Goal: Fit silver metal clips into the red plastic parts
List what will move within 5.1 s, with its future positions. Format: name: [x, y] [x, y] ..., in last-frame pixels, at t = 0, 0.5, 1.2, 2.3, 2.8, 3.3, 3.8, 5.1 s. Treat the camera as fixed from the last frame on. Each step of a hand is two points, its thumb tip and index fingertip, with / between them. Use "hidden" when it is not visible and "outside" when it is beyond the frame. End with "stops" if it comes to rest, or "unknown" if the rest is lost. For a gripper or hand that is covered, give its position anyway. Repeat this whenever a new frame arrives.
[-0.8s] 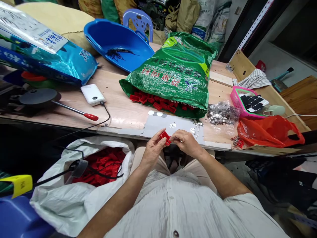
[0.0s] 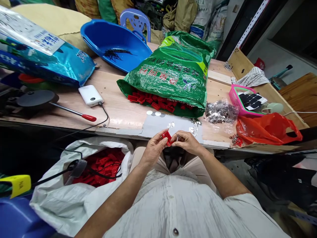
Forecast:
red plastic part: [166, 138] [169, 137] [166, 135] [165, 136] [166, 136] [167, 136] [165, 141] [116, 150]
left hand: [168, 139]/[168, 130] [170, 139]/[169, 131] [169, 140]/[170, 131] [169, 140]/[169, 134] [169, 141]/[170, 135] [170, 140]/[171, 133] [163, 136]/[161, 139] [122, 147]/[119, 149]
right hand: [171, 145]/[172, 143] [173, 142]/[175, 139] [175, 139]/[172, 138] [173, 140]/[171, 140] [173, 140]/[170, 140] [172, 140]/[169, 140] [172, 143]/[166, 135] [170, 126]/[168, 118]

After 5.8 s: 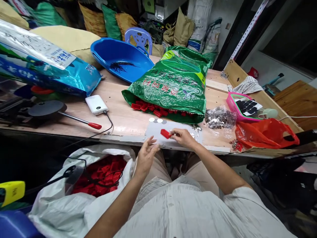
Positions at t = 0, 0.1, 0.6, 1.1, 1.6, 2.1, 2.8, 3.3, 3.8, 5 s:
red plastic part: [165, 134] [164, 147] [170, 151] [170, 149] [170, 149] [170, 149] [171, 149] [171, 151] [173, 154] [162, 149]
left hand: [158, 145]/[154, 137] [165, 145]/[164, 138] [173, 155]/[167, 148] [173, 154]/[167, 146] [174, 154]/[168, 146] [173, 154]/[168, 146] [175, 152]/[173, 146] [175, 154]/[173, 148] [178, 156]/[177, 151] [165, 153]/[159, 147]
right hand: [171, 136]/[169, 136] [171, 148]/[168, 147] [196, 136]/[195, 136] [192, 133]/[189, 133] [197, 136]/[196, 137] [200, 135]/[198, 136] [179, 148]/[177, 150] [180, 147]/[177, 148] [177, 151]/[180, 149] [173, 133]/[171, 133]

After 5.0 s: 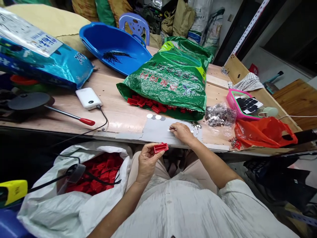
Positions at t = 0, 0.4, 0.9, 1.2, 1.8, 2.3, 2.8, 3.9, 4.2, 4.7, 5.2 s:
red plastic part: [160, 147] [160, 147] [161, 146] [163, 146] [167, 147] [169, 148] [169, 145] [166, 138] [165, 138] [165, 138] [165, 141]
small yellow-handled screwdriver: hidden hidden hidden [180, 127] [179, 136] [178, 138] [182, 140] [173, 141] [172, 141] [171, 141] hidden
left hand: [164, 151]/[158, 145] [163, 150]/[158, 144] [164, 151]/[158, 144] [167, 149]/[162, 143] [171, 150]/[170, 144] [172, 152]/[173, 144] [172, 151]/[169, 139] [169, 142]/[170, 134] [169, 142]/[170, 134] [169, 142]/[170, 135] [168, 144]/[169, 138]
right hand: [172, 131]/[170, 131] [170, 130]/[168, 130] [172, 126]/[170, 125] [175, 132]/[174, 132] [172, 142]/[174, 144] [172, 146]/[177, 147] [175, 145]/[179, 146] [175, 142]/[172, 141] [175, 142]/[171, 142] stops

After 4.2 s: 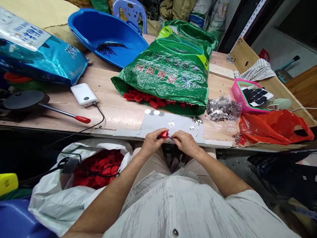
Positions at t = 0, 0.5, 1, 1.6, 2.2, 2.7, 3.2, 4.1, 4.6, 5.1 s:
red plastic part: [164, 134] [164, 135] [163, 138] [160, 141] [162, 144] [155, 146] hidden hidden hidden hidden
small yellow-handled screwdriver: [171, 138] [170, 138] hidden hidden hidden [165, 142] [174, 139] [188, 134] hidden hidden
left hand: [168, 139]/[169, 130] [167, 139]/[169, 132] [167, 141]/[167, 135] [156, 136]/[160, 138] [158, 138]/[161, 140] [152, 141]/[153, 142] [105, 154]/[97, 152] [172, 149]/[169, 141] [166, 143]/[168, 135] [171, 148]/[170, 135]
right hand: [174, 139]/[170, 138] [173, 139]/[171, 139] [172, 140]/[170, 140] [168, 145]/[163, 135] [170, 139]/[164, 139] [159, 144]/[156, 142] [180, 113]/[180, 109] [187, 138]/[184, 134] [200, 134]/[198, 133] [199, 133]/[197, 133]

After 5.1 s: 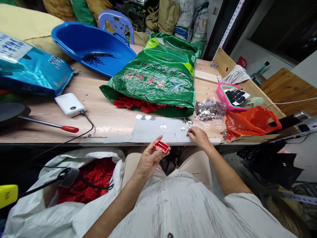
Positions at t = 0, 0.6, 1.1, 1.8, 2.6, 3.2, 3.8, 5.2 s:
red plastic part: [161, 146] [163, 151] [163, 152] [164, 153] [165, 147] [165, 151] [152, 145] [155, 142]
small yellow-handled screwdriver: hidden [171, 141] [173, 141] [174, 141] [176, 139] [175, 142] [169, 127] [167, 134]
left hand: [163, 148]/[161, 137] [161, 147]/[166, 144] [162, 148]/[168, 143] [163, 148]/[166, 143] [168, 150]/[168, 143] [168, 155]/[167, 147] [154, 148]/[150, 137] [158, 145]/[155, 134]
right hand: [190, 133]/[188, 134] [169, 143]/[169, 144] [169, 148]/[166, 149] [169, 148]/[172, 147] [169, 145]/[173, 143] [169, 149]/[169, 146] [166, 131]/[165, 131] [160, 141]/[165, 141]

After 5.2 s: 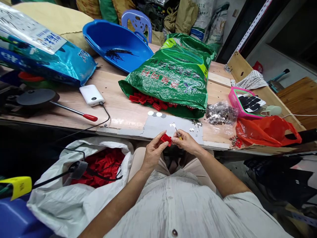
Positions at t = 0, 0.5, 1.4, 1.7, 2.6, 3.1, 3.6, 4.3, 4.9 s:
red plastic part: [166, 139] [165, 137] [166, 135] [165, 136] [166, 135] [166, 135] [166, 137] [163, 143] [164, 145]
small yellow-handled screwdriver: [178, 133] [178, 135] [172, 139] [171, 139] [172, 138] [172, 138] [174, 136] hidden hidden
left hand: [168, 142]/[166, 132] [170, 141]/[167, 133] [169, 139]/[170, 131] [169, 140]/[170, 133] [169, 140]/[170, 133] [170, 140]/[170, 133] [170, 140]/[169, 134] [161, 138]/[161, 141] [160, 140]/[163, 141]
right hand: [171, 139]/[175, 139] [178, 137]/[174, 136] [175, 140]/[171, 140] [174, 140]/[171, 140] [175, 139]/[172, 139] [174, 140]/[171, 140] [176, 139]/[173, 137] [171, 145]/[166, 137] [169, 147]/[165, 141]

